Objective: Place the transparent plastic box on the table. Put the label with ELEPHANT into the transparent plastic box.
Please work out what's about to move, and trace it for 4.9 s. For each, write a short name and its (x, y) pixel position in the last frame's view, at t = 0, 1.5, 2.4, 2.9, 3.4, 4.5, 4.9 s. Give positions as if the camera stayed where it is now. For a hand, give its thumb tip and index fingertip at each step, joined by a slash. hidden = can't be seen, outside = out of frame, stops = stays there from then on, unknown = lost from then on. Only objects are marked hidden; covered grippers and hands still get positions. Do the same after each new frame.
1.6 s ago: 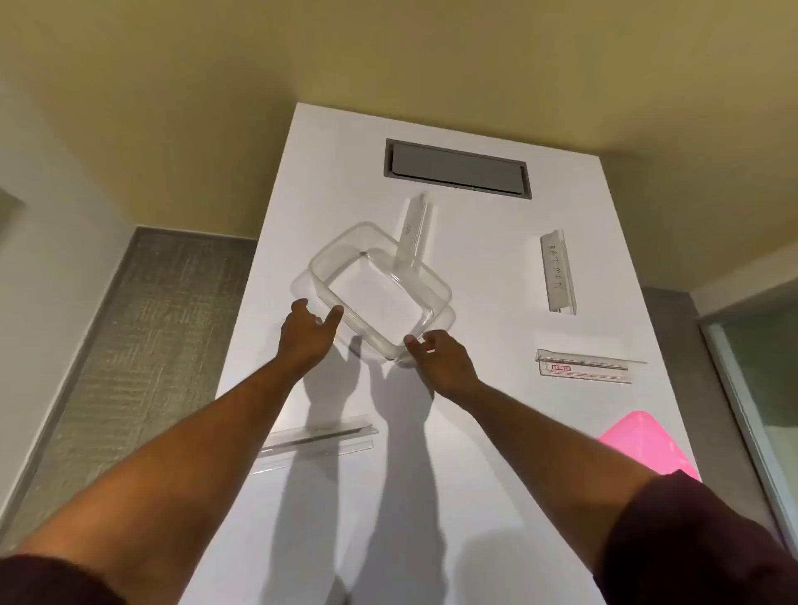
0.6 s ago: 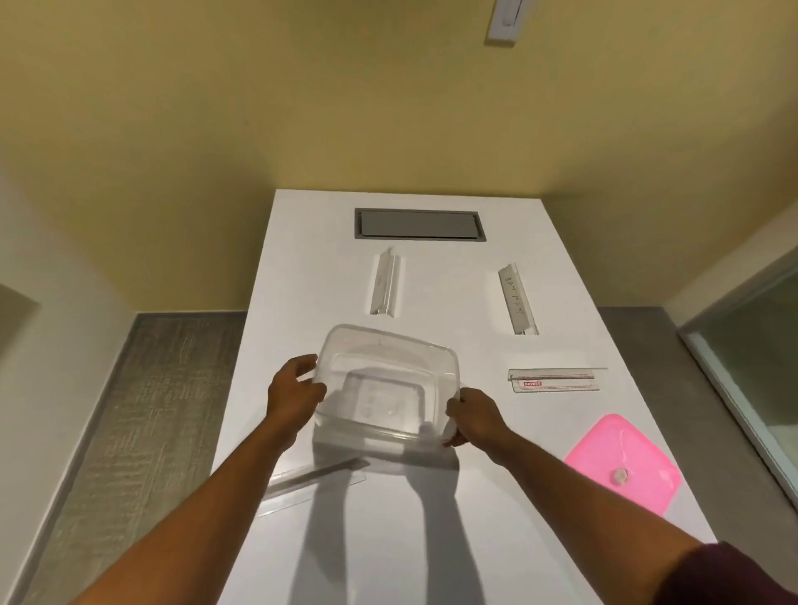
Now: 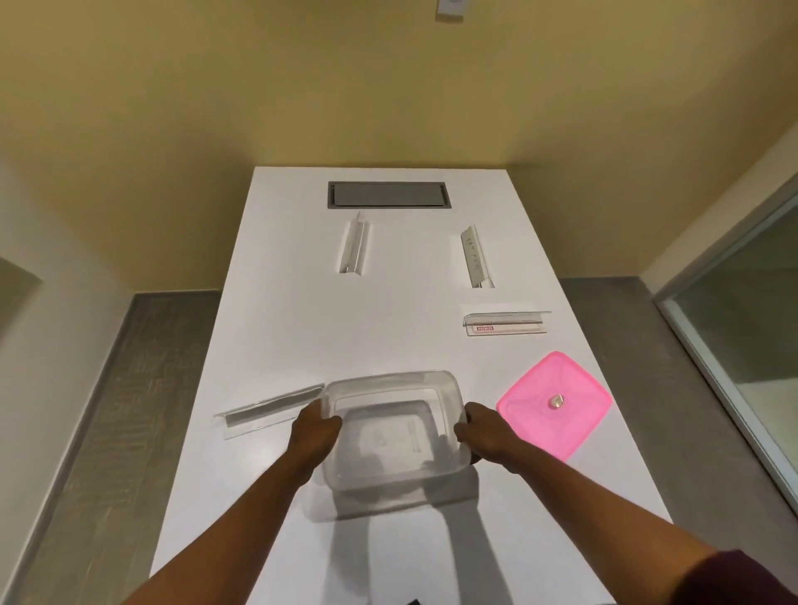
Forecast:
transparent plastic box: (395, 430) (424, 484) stops
ELEPHANT label in clear holder: (271, 410) (271, 410) (277, 406) (287, 396) (356, 399) (427, 491) (426, 509)
left hand: (332, 428)/(338, 416) (349, 445)/(345, 485) (211, 412)/(212, 420) (236, 418)/(230, 415) (291, 429)/(299, 404) (381, 499)/(382, 471) (370, 502)/(374, 489)
right hand: (463, 434)/(465, 432) (481, 441)/(501, 445) (319, 377)/(321, 380) (329, 380)/(321, 377) (398, 398)/(403, 378) (475, 494)/(476, 469) (488, 532)/(492, 506)

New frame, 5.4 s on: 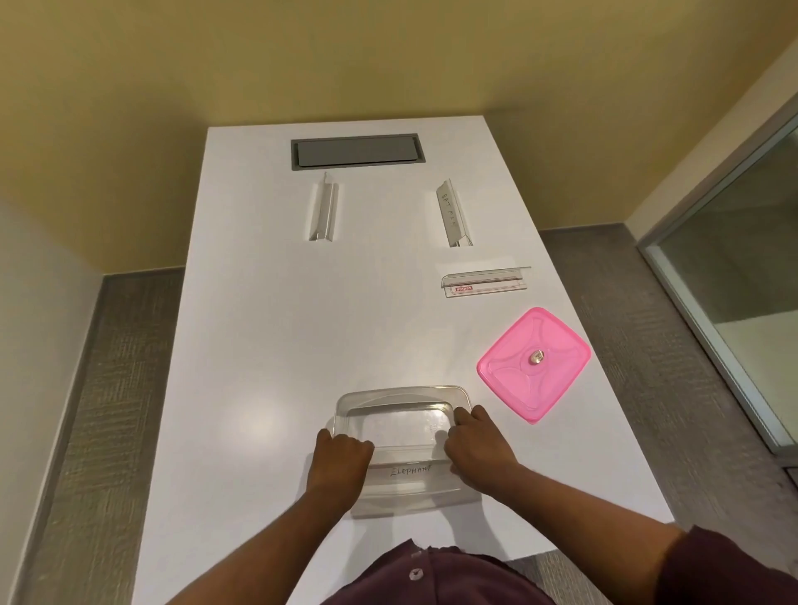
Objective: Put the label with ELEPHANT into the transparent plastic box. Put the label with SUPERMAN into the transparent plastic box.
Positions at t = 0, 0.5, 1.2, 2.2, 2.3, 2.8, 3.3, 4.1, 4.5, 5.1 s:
SUPERMAN label in clear holder: (484, 282) (484, 282) (484, 282) (488, 283) (489, 283) (476, 300) (439, 309) (387, 327) (396, 377) (405, 412)
left hand: (348, 456)/(359, 448) (361, 471)/(361, 455) (399, 333)/(399, 338) (458, 268)/(453, 275) (457, 272)/(454, 275) (447, 298)/(433, 286) (417, 308)/(405, 327) (393, 336)/(390, 327) (394, 390)/(398, 349) (384, 424)/(380, 389)
right hand: (468, 467)/(474, 460) (454, 468)/(464, 448) (479, 329)/(479, 333) (530, 266)/(525, 272) (532, 272)/(526, 275) (530, 309)/(530, 289) (500, 318)/(502, 293) (443, 356)/(442, 345) (438, 378)/(418, 341) (431, 421)/(422, 384)

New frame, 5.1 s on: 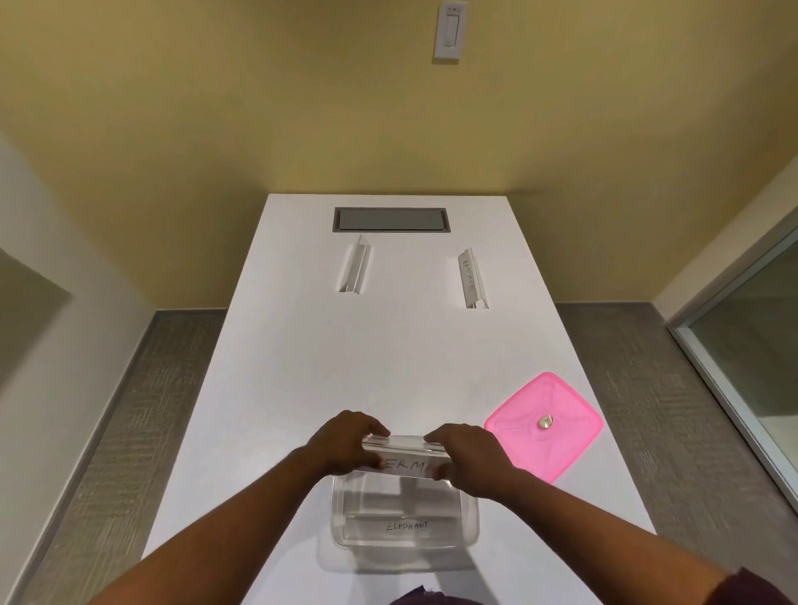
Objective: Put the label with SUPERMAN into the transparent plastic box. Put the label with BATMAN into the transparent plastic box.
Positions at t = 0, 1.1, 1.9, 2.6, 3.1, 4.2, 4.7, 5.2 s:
SUPERMAN label in clear holder: (407, 458) (407, 486) (405, 485) stops
BATMAN label in clear holder: (473, 279) (473, 279) (473, 279) (473, 279) (473, 279) (472, 276) (437, 304) (433, 361)
left hand: (384, 465)/(385, 432) (379, 480)/(381, 468) (374, 469)/(381, 459) (384, 390)/(388, 388) (374, 355)/(369, 338) (370, 363)/(366, 337) (372, 354)/(367, 319) (397, 365)/(409, 328)
right hand: (431, 469)/(426, 431) (445, 484)/(436, 474) (445, 479)/(430, 467) (449, 387)/(448, 388) (465, 323)/(464, 328) (477, 299)/(478, 295) (468, 322)/(465, 314) (474, 364)/(461, 358)

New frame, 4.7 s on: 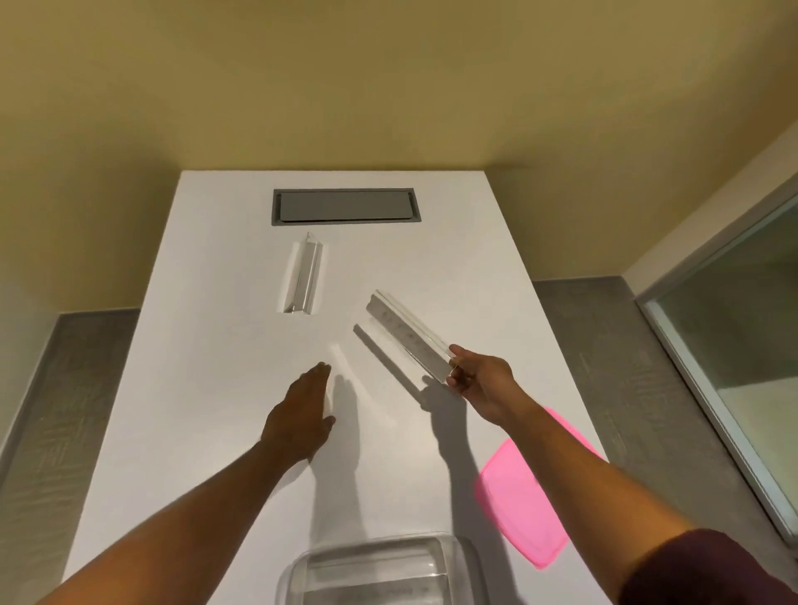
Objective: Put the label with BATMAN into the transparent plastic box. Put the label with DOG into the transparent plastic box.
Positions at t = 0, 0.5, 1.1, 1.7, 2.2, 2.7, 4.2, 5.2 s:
BATMAN label in clear holder: (411, 336) (413, 447) (389, 566) outside (384, 599) (387, 598) (371, 601) (371, 601)
left hand: (330, 416)/(321, 366) (365, 459)/(379, 404) (360, 604)/(352, 537) outside/(364, 570) (316, 603)/(341, 570) (326, 599)/(345, 565) (257, 434)/(241, 402) (249, 431)/(238, 398)
right hand: (453, 366)/(448, 354) (471, 456)/(451, 440) (428, 578)/(432, 518) outside/(441, 579) outside outside (328, 373)/(326, 379) (301, 303)/(299, 301)

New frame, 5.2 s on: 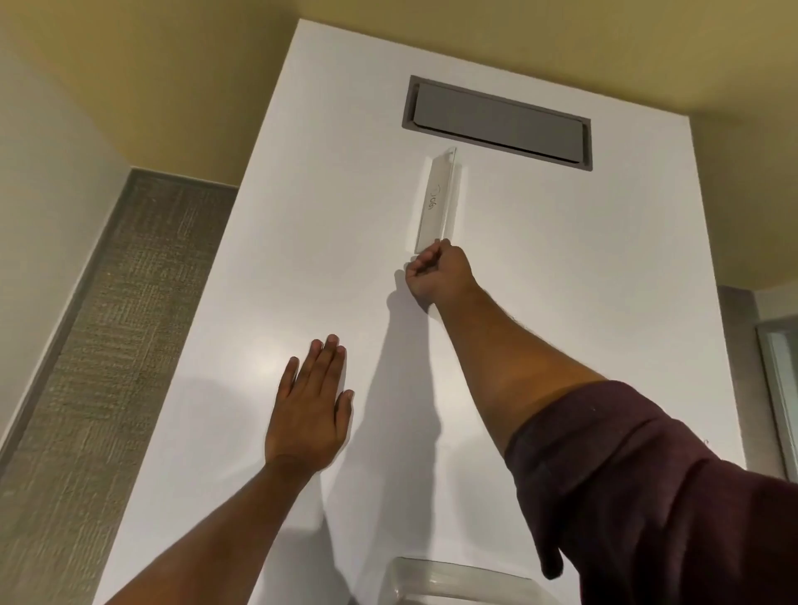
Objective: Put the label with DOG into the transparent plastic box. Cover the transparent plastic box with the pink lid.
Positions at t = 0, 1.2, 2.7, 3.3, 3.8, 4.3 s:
DOG label in clear holder: (436, 205) (479, 538) outside outside outside outside
left hand: (343, 392)/(336, 349) (418, 538)/(460, 492) outside outside outside outside
right hand: (430, 248)/(435, 247) (545, 587)/outside outside outside outside outside

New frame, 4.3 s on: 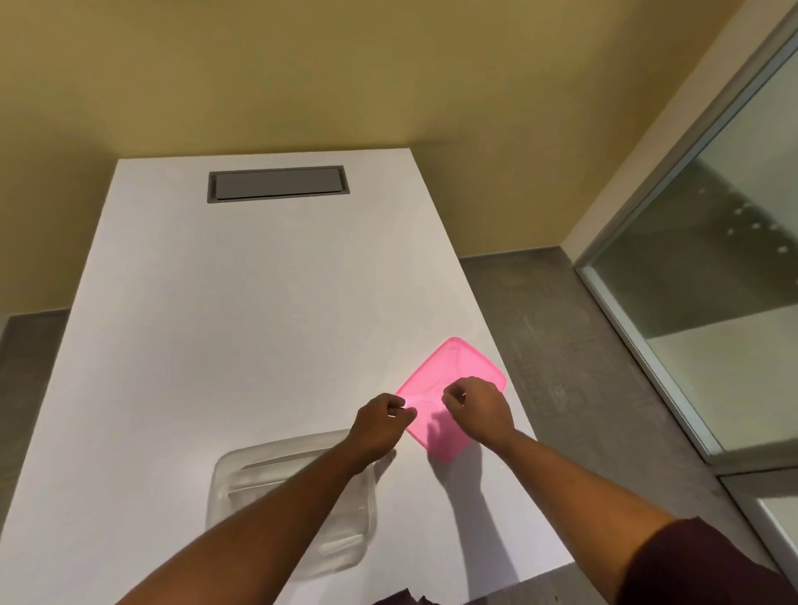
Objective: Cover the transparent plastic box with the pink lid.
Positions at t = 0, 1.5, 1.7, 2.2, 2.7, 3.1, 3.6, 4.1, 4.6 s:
pink plastic lid: (449, 395) (434, 372) (383, 386) (296, 473) (290, 507) (297, 502) (299, 497) stops
left hand: (414, 409)/(405, 405) (381, 374)/(363, 354) (320, 394)/(307, 373) (209, 463)/(203, 455) (201, 503)/(198, 493) (210, 498)/(207, 487) (218, 457)/(221, 457) (217, 458)/(224, 465) (213, 451)/(217, 479)
right hand: (448, 395)/(448, 403) (481, 376)/(483, 381) (433, 387)/(441, 396) (369, 454)/(384, 469) (364, 484)/(372, 478) (371, 482)/(378, 474) (368, 439)/(371, 451) (371, 428)/(371, 447) (370, 428)/(372, 445)

